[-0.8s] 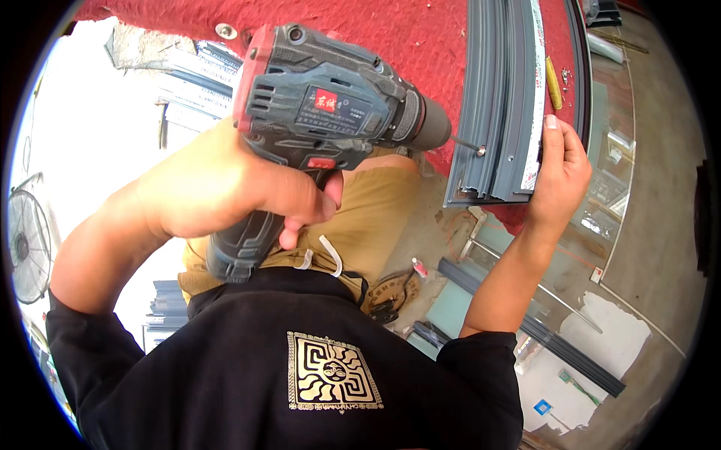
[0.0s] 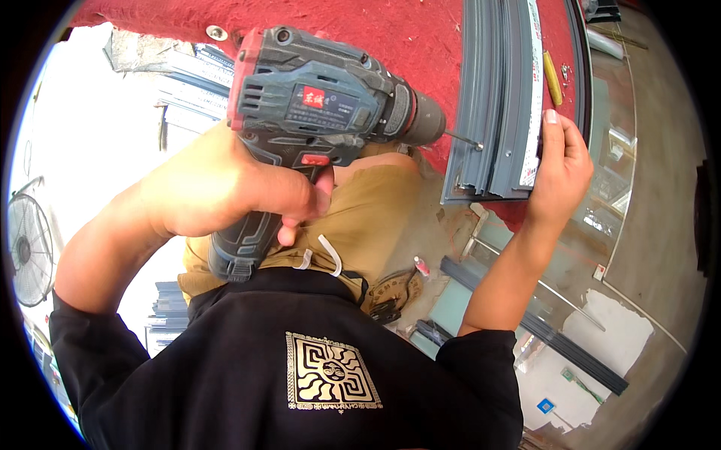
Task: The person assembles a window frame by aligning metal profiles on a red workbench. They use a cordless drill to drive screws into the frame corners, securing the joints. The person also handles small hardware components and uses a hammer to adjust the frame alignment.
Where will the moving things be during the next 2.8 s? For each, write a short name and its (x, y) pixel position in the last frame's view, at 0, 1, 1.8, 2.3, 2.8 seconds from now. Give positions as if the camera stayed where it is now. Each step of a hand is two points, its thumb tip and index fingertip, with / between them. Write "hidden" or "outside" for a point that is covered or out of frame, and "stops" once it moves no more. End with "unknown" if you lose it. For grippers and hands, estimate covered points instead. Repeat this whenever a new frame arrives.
gray and red cordless drill: (310, 118) (289, 108) (241, 83) (180, 171) (276, 250)
left hand: (315, 203)/(321, 191) (300, 185)/(315, 172) (225, 142)/(252, 136) (241, 253)/(253, 146) (348, 320)/(354, 182)
right hand: (549, 112)/(539, 118) (541, 104)/(531, 108) (541, 97)/(532, 100) (541, 95)/(531, 93) (423, 258)/(458, 235)

